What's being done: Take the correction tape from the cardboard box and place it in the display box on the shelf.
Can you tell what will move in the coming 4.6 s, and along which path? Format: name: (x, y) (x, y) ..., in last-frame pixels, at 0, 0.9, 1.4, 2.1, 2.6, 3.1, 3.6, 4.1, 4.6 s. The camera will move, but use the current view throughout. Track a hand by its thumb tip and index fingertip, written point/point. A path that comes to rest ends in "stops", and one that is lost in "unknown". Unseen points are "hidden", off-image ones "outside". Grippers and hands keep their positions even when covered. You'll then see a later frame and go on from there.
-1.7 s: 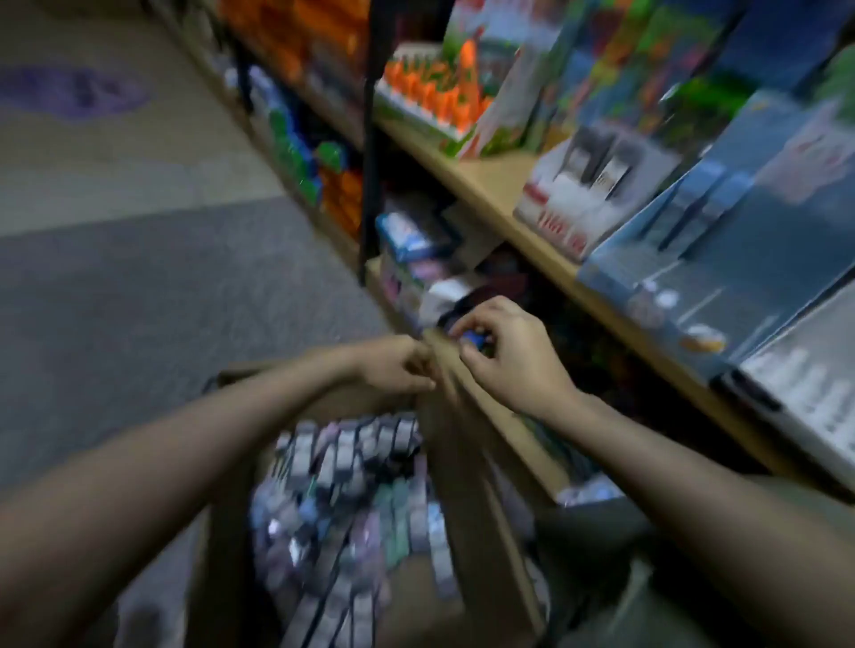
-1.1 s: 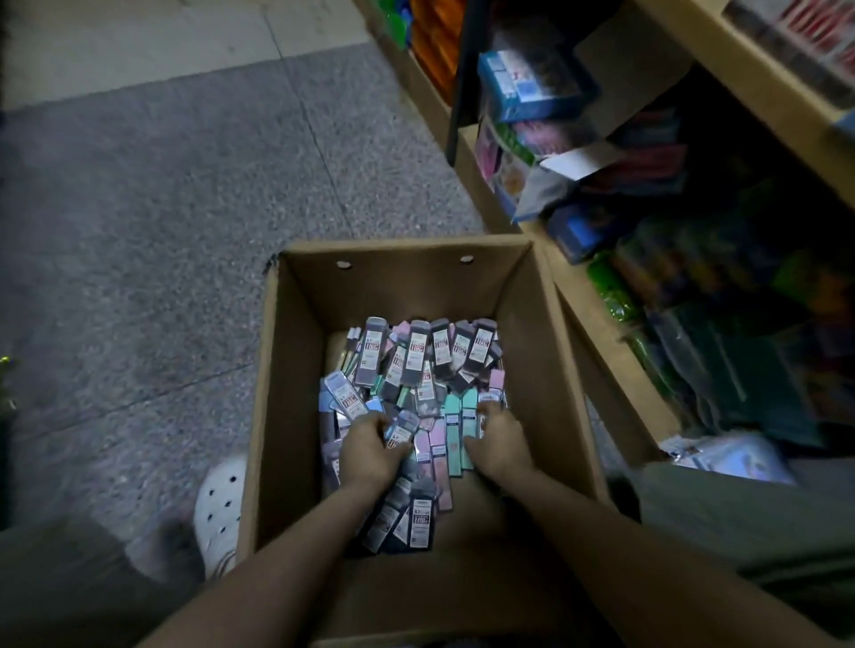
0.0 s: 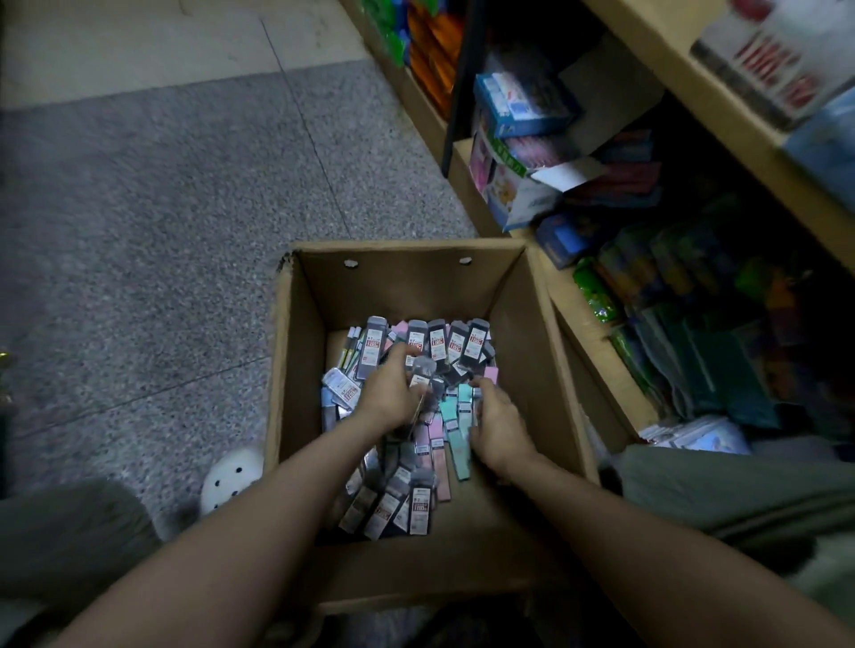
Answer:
grey labelled case: (419, 381) (403, 420) (489, 223) (826, 139) (808, 120) (788, 131) (830, 103) outside outside
mint green slim case: (465, 412) (452, 423) (560, 241) outside outside outside stops
left hand: (428, 383)/(418, 351) (416, 419)/(407, 384) (500, 234)/(517, 184) (851, 122)/outside (822, 116)/outside (804, 125)/(849, 97) outside outside (790, 74)/outside
right hand: (477, 425)/(472, 381) (452, 443)/(447, 393) (540, 243)/(598, 191) outside outside outside outside outside outside

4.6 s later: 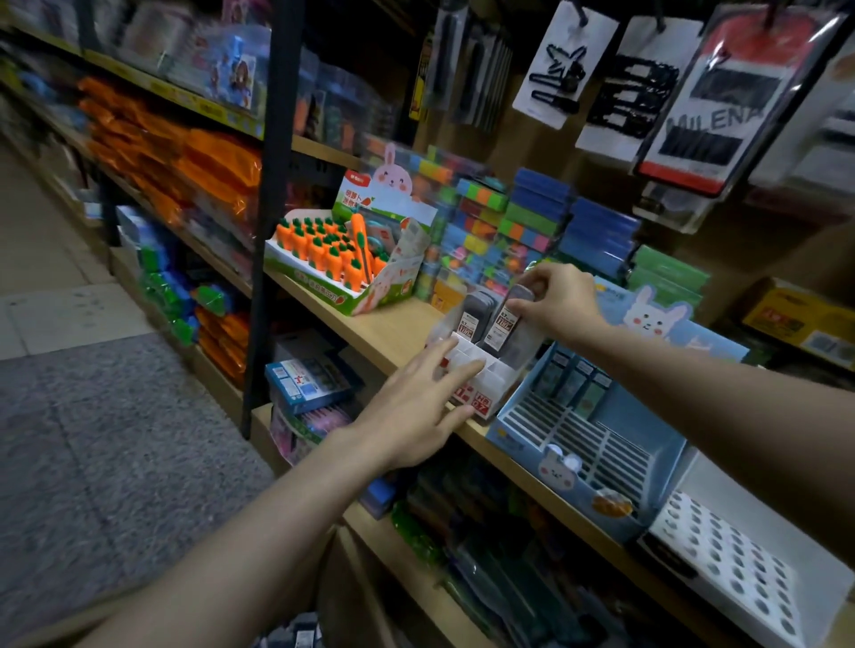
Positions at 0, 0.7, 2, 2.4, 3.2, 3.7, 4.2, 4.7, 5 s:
mint green slim case: hidden hidden outside outside outside outside (329, 516) (454, 427) (422, 402)
grey labelled case: hidden hidden hidden hidden outside outside (382, 550) (531, 444) (558, 308)
left hand: (472, 403)/(481, 352) (426, 436)/(443, 409) outside outside outside outside (350, 579)/(348, 532) (489, 454)/(485, 433) (431, 391)/(442, 380)
right hand: (505, 302)/(518, 285) (498, 328)/(494, 312) outside outside outside outside (367, 535)/(401, 508) (531, 396)/(548, 386) (568, 277)/(584, 268)

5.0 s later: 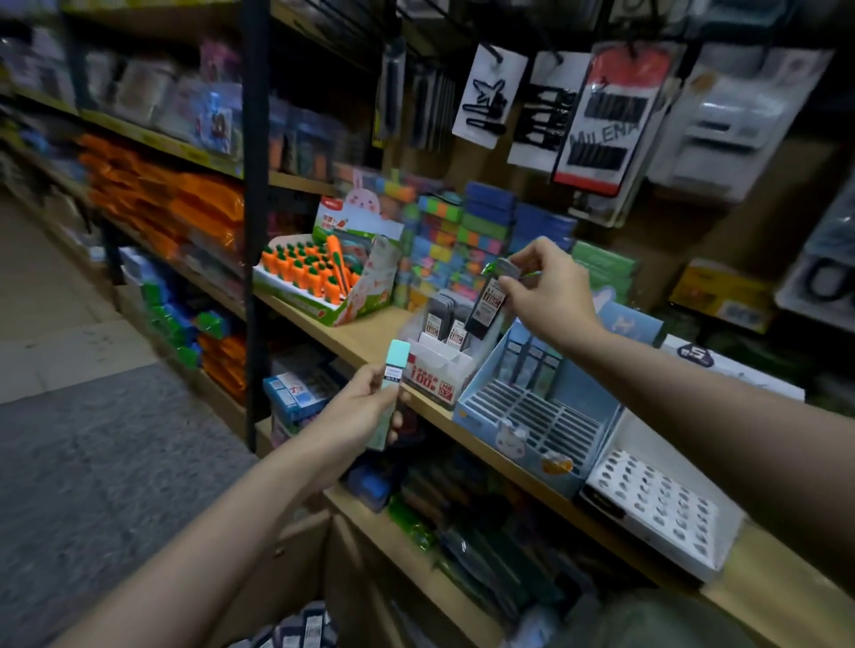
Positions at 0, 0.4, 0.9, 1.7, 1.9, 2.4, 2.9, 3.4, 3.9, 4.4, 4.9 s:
mint green slim case: (389, 391) (387, 371) (394, 377) (574, 336) (578, 365) (565, 368) stops
grey labelled case: (489, 301) (465, 310) (457, 327) hidden hidden hidden hidden hidden hidden hidden hidden
left hand: (395, 381)/(404, 371) (389, 365)/(399, 351) (396, 371)/(402, 364) (495, 426)/(492, 391) (497, 452)/(498, 403) (488, 453)/(492, 405) (485, 451)/(493, 405) (447, 449)/(443, 393) (337, 538)/(335, 507) outside outside
right hand: (501, 275)/(513, 266) (471, 289)/(480, 279) (483, 289)/(484, 279) (573, 323)/(588, 302) (579, 356)/(585, 330) (570, 356)/(577, 337) (568, 369)/(576, 355) (447, 382)/(449, 350) (380, 454)/(363, 427) outside outside

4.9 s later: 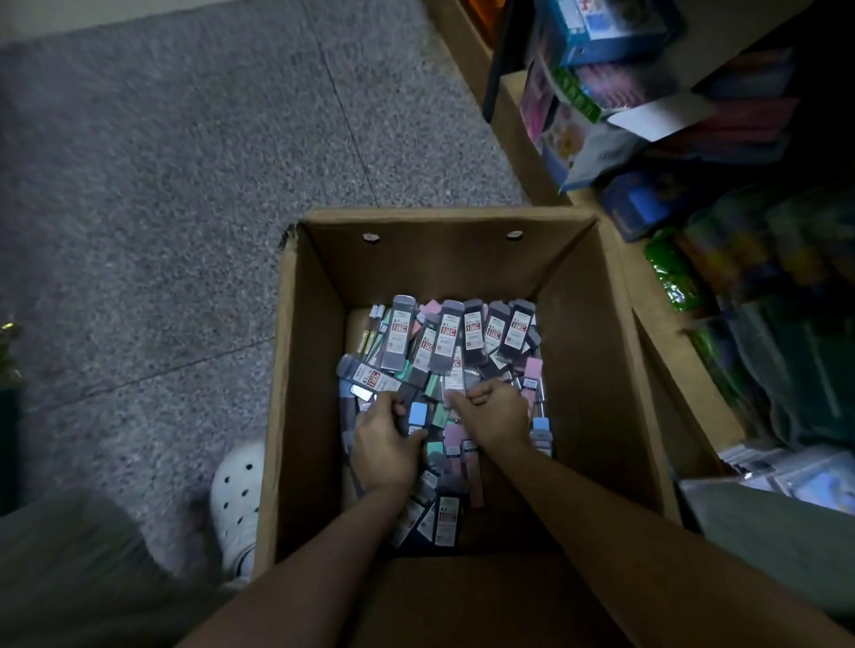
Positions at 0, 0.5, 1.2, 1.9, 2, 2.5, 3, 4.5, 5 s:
light blue slim case: (417, 420) (420, 417) (543, 220) outside outside outside outside outside outside
grey labelled case: (454, 378) (471, 405) (665, 295) hidden hidden outside outside hidden hidden
left hand: (427, 430)/(405, 408) (420, 429)/(407, 401) (574, 176)/(623, 138) outside outside outside outside outside outside
right hand: (450, 390)/(465, 402) (478, 434)/(482, 412) (621, 377)/(710, 197) unknown

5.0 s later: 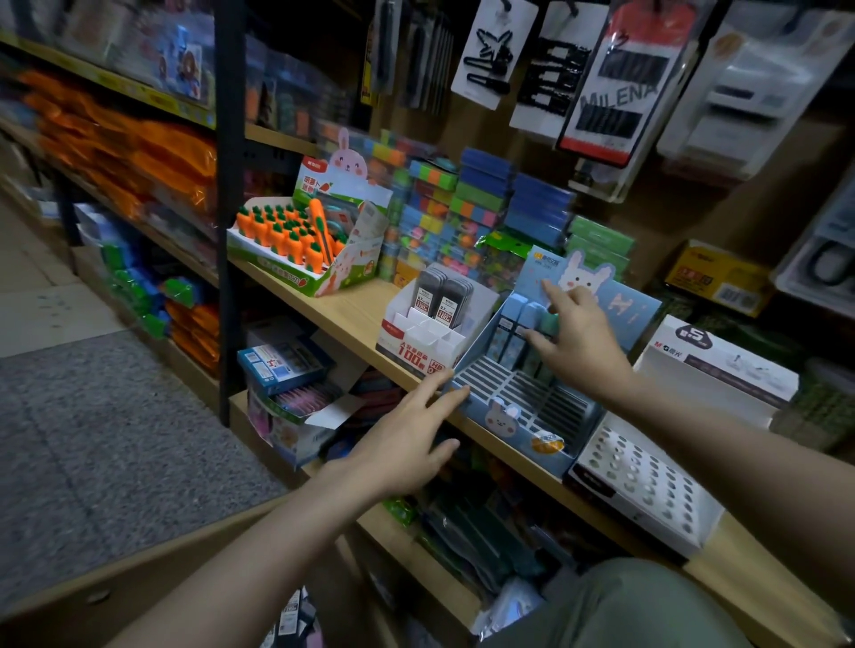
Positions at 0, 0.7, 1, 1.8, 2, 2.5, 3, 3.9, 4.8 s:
grey labelled case: outside outside outside outside outside outside (303, 491) (442, 423) (436, 436)
pink slim case: hidden hidden hidden outside outside outside (380, 492) (585, 359) (576, 359)
left hand: (463, 437)/(472, 378) outside outside outside outside outside (309, 493)/(321, 428) (449, 419)/(442, 381) (443, 432)/(439, 395)
right hand: (528, 329)/(543, 283) outside outside outside outside outside/(295, 629) (370, 550)/(385, 415) (589, 344)/(599, 322) (584, 344)/(591, 332)

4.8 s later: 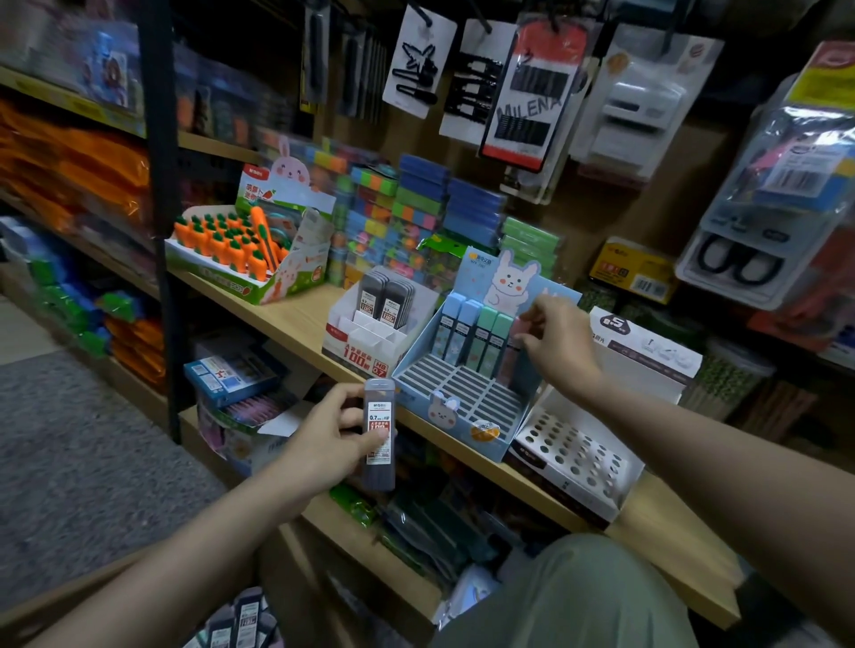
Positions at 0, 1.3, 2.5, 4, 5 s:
grey labelled case: (379, 433) (396, 451) (416, 285) hidden hidden
white perforated display box: (598, 421) (598, 421) (598, 421) (612, 408) (613, 437)
left hand: (385, 428)/(381, 393) (404, 444)/(403, 411) (373, 370)/(373, 323) (397, 392)/(404, 346) (398, 379)/(393, 339)
right hand: (518, 336)/(522, 325) (563, 450)/(558, 457) (423, 263)/(426, 253) (533, 441)/(537, 424) (454, 308)/(456, 297)

